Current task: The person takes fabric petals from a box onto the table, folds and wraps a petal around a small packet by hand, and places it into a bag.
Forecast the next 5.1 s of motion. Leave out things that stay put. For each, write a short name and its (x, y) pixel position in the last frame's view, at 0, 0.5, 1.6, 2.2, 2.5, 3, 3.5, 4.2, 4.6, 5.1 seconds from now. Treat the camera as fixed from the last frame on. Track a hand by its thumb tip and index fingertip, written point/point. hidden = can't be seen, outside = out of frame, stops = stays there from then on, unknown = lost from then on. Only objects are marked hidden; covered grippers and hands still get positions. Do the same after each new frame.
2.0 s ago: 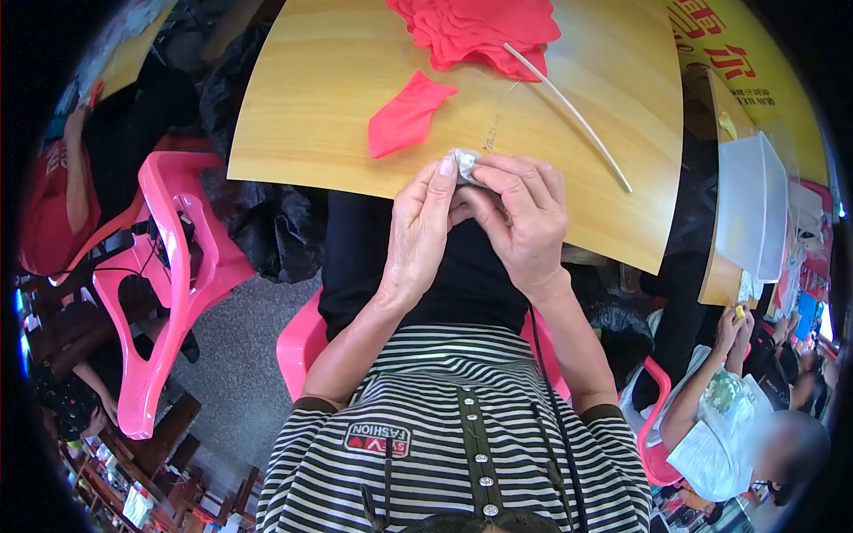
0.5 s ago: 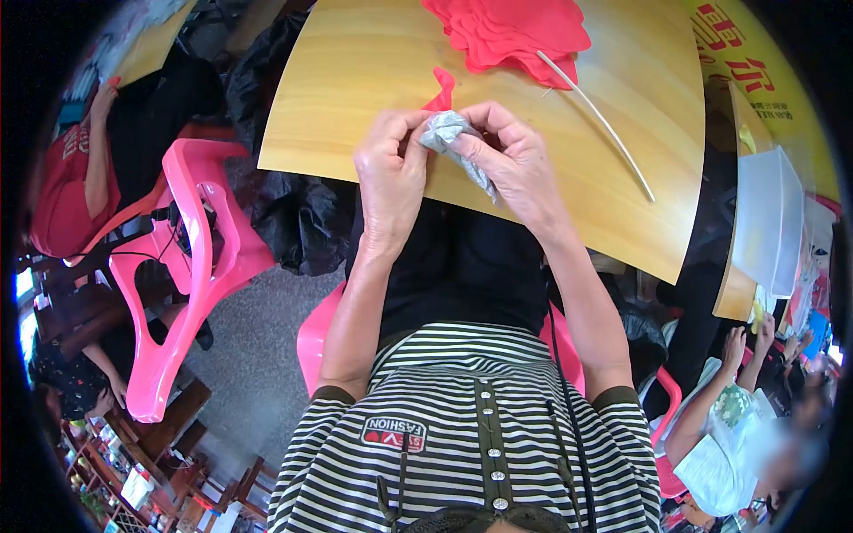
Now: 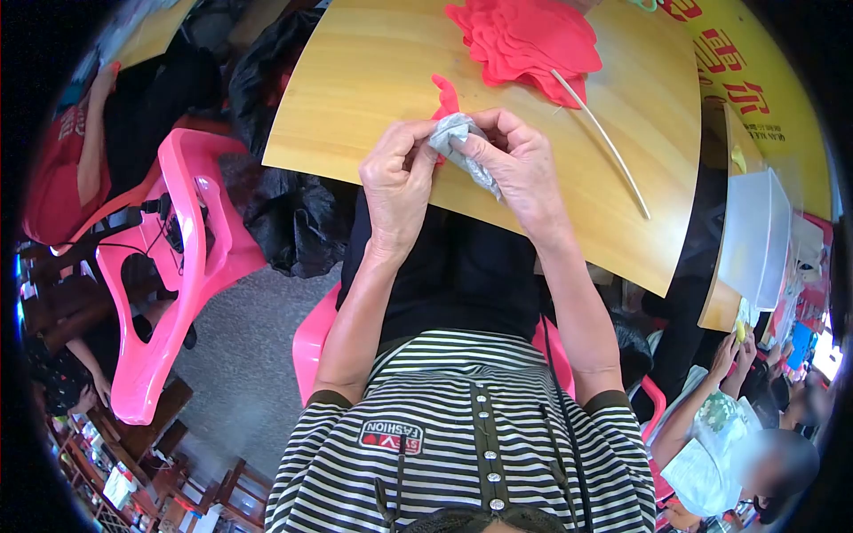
red fabric petal pouch: (445, 104) (450, 111) (452, 106) (476, 116) (484, 116) (493, 116) (497, 125) (504, 137) (507, 130) (517, 136)
small grey-white packet: (460, 145) (474, 144) (482, 145) (486, 150) (492, 153) (490, 174) (492, 174) (512, 178) (518, 172) (531, 156)
left hand: (438, 137)/(439, 126) (444, 135)/(439, 126) (467, 137)/(470, 131) (458, 143)/(453, 135) (467, 142)/(463, 136) (479, 142)/(478, 134) (480, 141)/(485, 137) (493, 158)/(489, 146) (499, 160)/(494, 155) (511, 185)/(503, 183)
right hand: (458, 135)/(457, 127) (467, 131)/(477, 127) (483, 134)/(481, 122) (477, 145)/(498, 147) (482, 147)/(495, 140) (490, 139)/(491, 130) (493, 141)/(489, 107) (511, 143)/(503, 115) (504, 138)/(510, 120) (520, 143)/(529, 125)

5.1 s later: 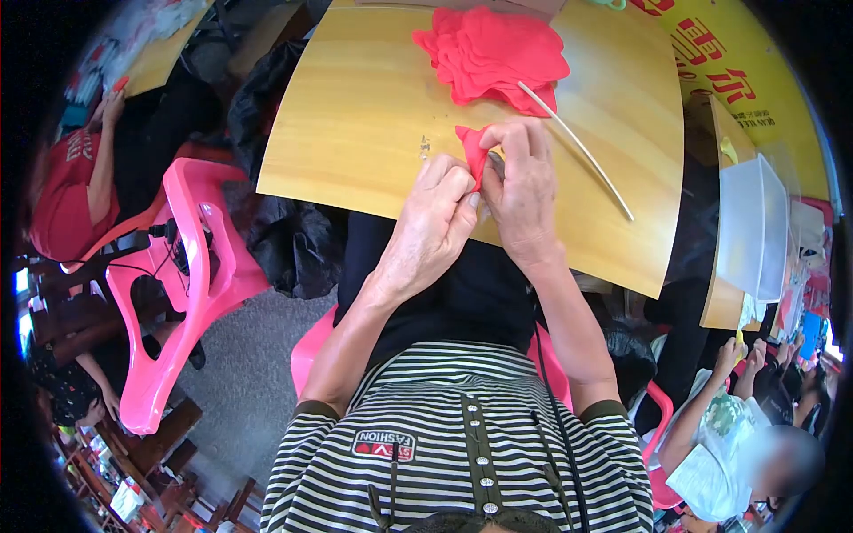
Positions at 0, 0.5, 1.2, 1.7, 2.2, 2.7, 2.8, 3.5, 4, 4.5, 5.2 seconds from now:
red fabric petal pouch: (475, 153) (466, 158) (440, 170) (435, 168) (432, 161) (439, 168) (439, 171) (428, 145) (430, 141) (411, 137) (436, 145)
small grey-white packet: (494, 171) (488, 197) (480, 196) (458, 195) (473, 207) (477, 201) (480, 195) (465, 176) (449, 163) (417, 156) (440, 173)
left hand: (474, 200)/(466, 199) (460, 183)/(455, 188) (422, 158)/(433, 147) (425, 166)/(438, 154) (455, 178)/(432, 170) (452, 182)/(442, 181) (452, 185)/(443, 187) (436, 173)/(432, 163) (424, 167)/(420, 161) (402, 154)/(400, 154) (426, 164)/(426, 156)
right hand: (484, 159)/(489, 140) (481, 214)/(484, 171) (459, 207)/(454, 174) (465, 193)/(455, 171) (455, 211)/(455, 168) (470, 207)/(465, 178) (471, 202)/(470, 167) (468, 187)/(455, 164) (437, 167)/(450, 153) (430, 176)/(417, 151) (456, 180)/(437, 156)

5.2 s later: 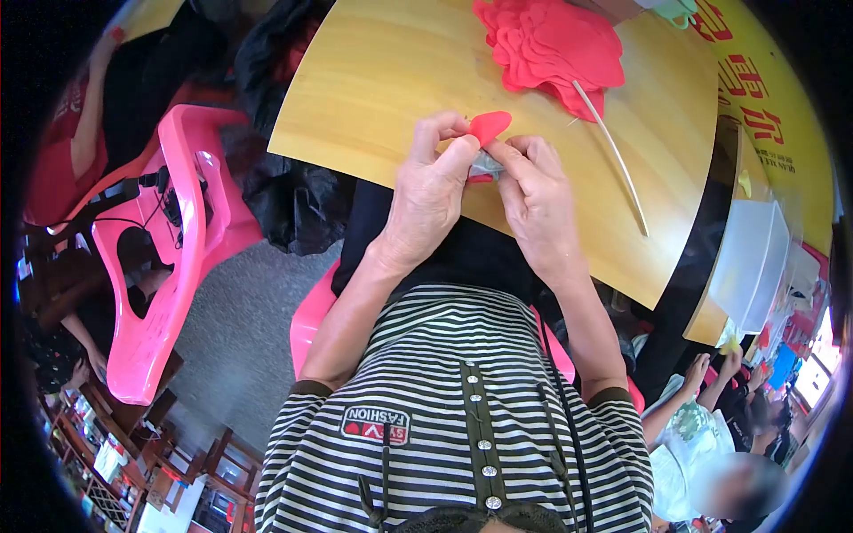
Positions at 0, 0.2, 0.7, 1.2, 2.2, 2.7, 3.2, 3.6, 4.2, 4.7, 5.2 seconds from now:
red fabric petal pouch: (486, 135) (489, 135) (494, 135) (502, 140) (492, 133) (504, 135) (502, 142) (491, 142) (490, 143) (477, 157) (462, 141)
small grey-white packet: (485, 164) (495, 163) (494, 156) (513, 161) (497, 153) (507, 153) (507, 158) (495, 162) (493, 156) (473, 150) (453, 137)
left hand: (473, 153)/(475, 144) (471, 153)/(471, 143) (481, 148)/(479, 138) (491, 161)/(493, 155) (478, 150)/(479, 146) (491, 149)/(489, 146) (495, 154)/(489, 148) (485, 158)/(480, 150) (478, 151)/(469, 143) (453, 131)/(450, 114) (429, 127)/(436, 126)
right hand: (498, 173)/(485, 146) (490, 172)/(490, 150) (495, 171)/(502, 155) (504, 145)/(521, 137) (500, 169)/(508, 165) (510, 167)/(517, 149) (509, 157)/(519, 150) (499, 163)/(505, 150) (499, 185)/(510, 173) (499, 201)/(501, 195) (478, 153)/(487, 139)

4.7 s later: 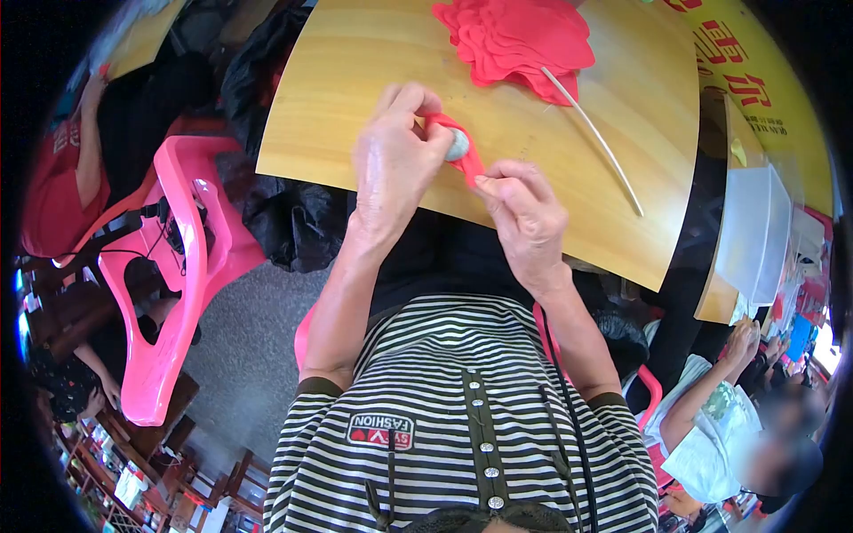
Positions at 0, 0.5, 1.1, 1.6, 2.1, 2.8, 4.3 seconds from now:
red fabric petal pouch: (458, 149) (442, 135) (468, 137) (484, 148) (465, 148) (454, 149) (393, 180)
small grey-white packet: (454, 144) (433, 133) (461, 128) (462, 135) (463, 143) (462, 144) hidden
left hand: (433, 128)/(428, 111) (409, 126)/(415, 124) (453, 155)/(463, 134) (462, 167)/(471, 151) (444, 167)/(451, 128) (443, 170)/(456, 128) (352, 154)/(388, 141)
right hand: (486, 190)/(486, 183) (459, 145)/(467, 130) (500, 143)/(503, 139) (503, 141)/(502, 139) (504, 158)/(513, 143) (463, 178)/(459, 153) (422, 181)/(434, 169)

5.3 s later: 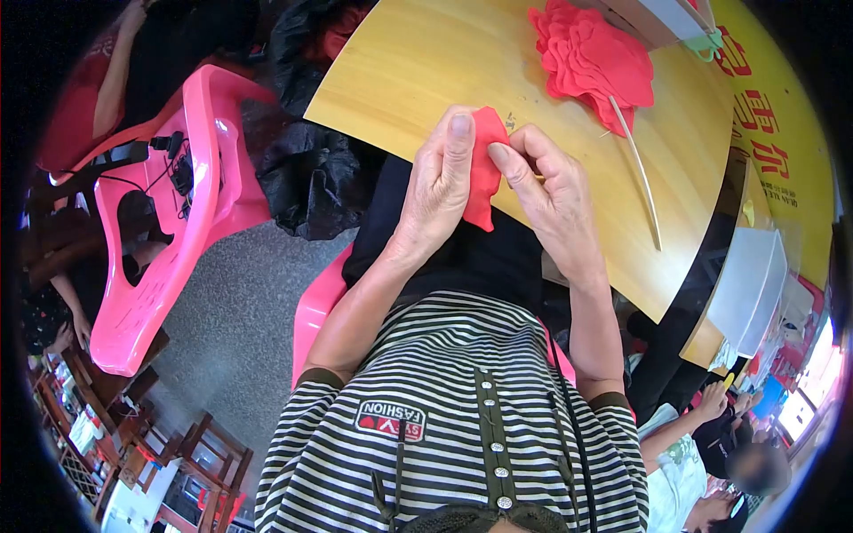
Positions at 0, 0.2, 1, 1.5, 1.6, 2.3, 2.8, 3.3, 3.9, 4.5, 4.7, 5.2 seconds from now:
red fabric petal pouch: (484, 165) (506, 170) (485, 166) (464, 170) (460, 174) (464, 202) (472, 264) (479, 188) (460, 182) (319, 74) (317, 31) hidden
left hand: (460, 115)/(486, 130) (418, 117)/(472, 124) (487, 195)/(471, 139) (465, 184)/(466, 151) (469, 191)/(469, 157) (448, 205)/(459, 185) (374, 176)/(403, 181) (369, 172)/(392, 178) (446, 181)/(449, 166) (304, 68)/(311, 69) (328, 33)/(311, 32) (351, 115)/(351, 112)
right hand: (495, 150)/(504, 161) (549, 150)/(540, 169) (525, 147)/(508, 166) (486, 187)/(490, 161) (488, 191)/(484, 165) (481, 213)/(493, 198) (491, 257)/(500, 243) (482, 196)/(494, 184) (475, 174)/(475, 160) (497, 129)/(497, 131) (502, 127)/(502, 130) (506, 125)/(507, 132)

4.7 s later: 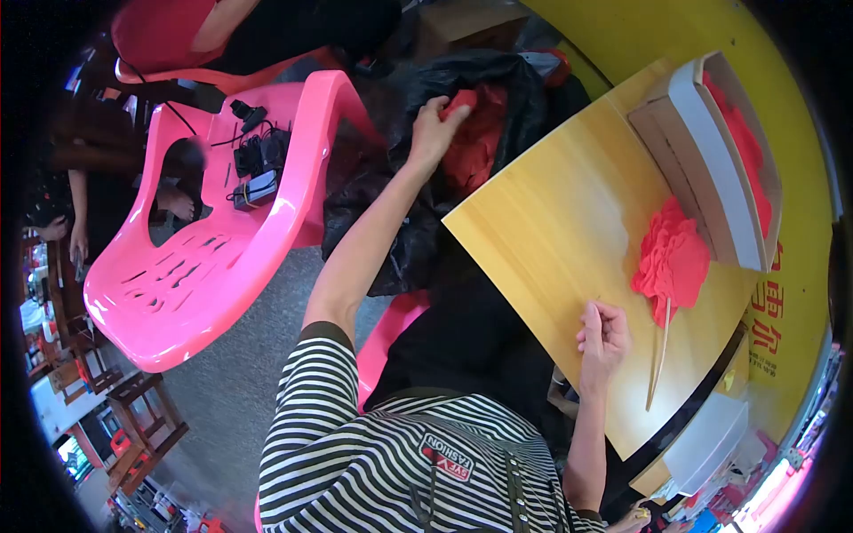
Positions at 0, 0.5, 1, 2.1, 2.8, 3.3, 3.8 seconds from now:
black plastic bag of red petals: (473, 127) (465, 128) (482, 111) (473, 112) (469, 100) (475, 85) (470, 101)
left hand: (472, 115)/(452, 99) (451, 203)/(452, 200) (508, 174)/(500, 162) (478, 91)/(472, 35) (493, 6)/outside (551, 148)/(552, 143) (493, 153)/(512, 127)

